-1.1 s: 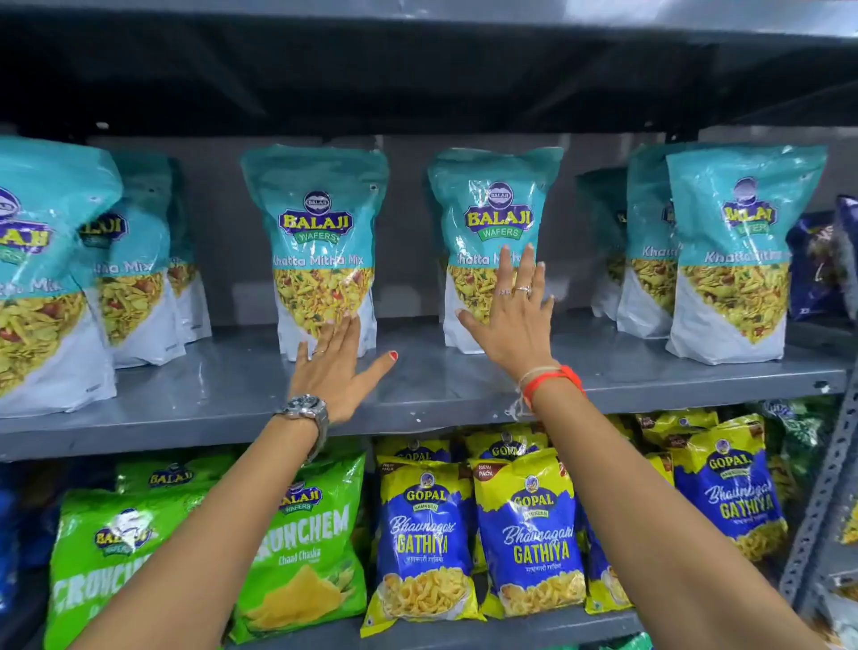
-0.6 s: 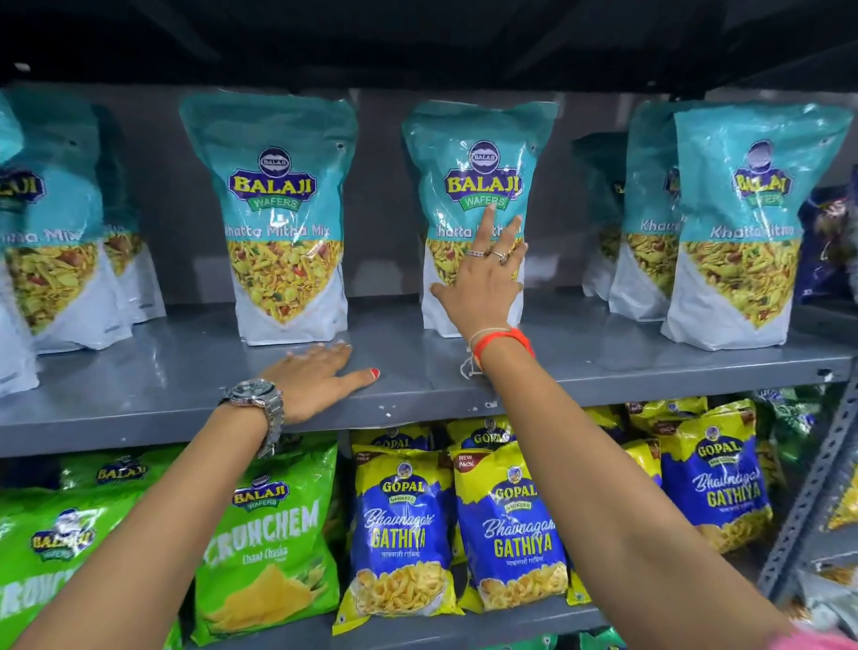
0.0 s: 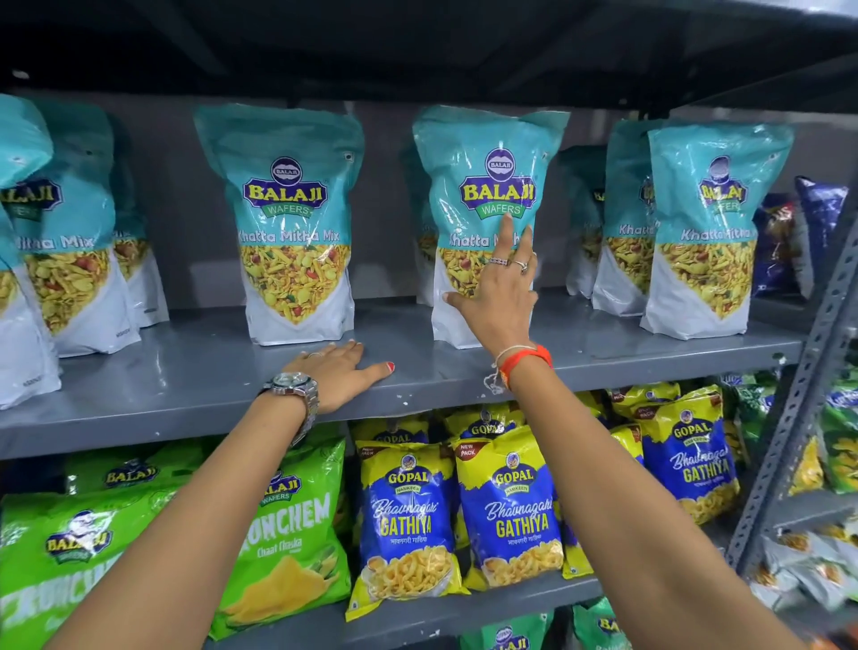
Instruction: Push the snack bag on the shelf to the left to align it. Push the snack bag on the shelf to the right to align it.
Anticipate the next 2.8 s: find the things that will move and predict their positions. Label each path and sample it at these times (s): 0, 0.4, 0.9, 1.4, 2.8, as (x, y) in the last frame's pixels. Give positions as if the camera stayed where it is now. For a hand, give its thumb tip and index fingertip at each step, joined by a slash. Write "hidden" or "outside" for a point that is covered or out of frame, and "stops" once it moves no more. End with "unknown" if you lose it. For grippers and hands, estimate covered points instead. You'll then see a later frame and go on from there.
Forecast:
left hand: (391, 366)/(361, 340) (392, 364)/(360, 343) (387, 367)/(355, 349) (234, 379)/(208, 361) (202, 381)/(177, 367)
right hand: (447, 292)/(510, 218) (456, 299)/(528, 218) (441, 289)/(526, 219) (276, 291)/(347, 233) (228, 331)/(326, 245)

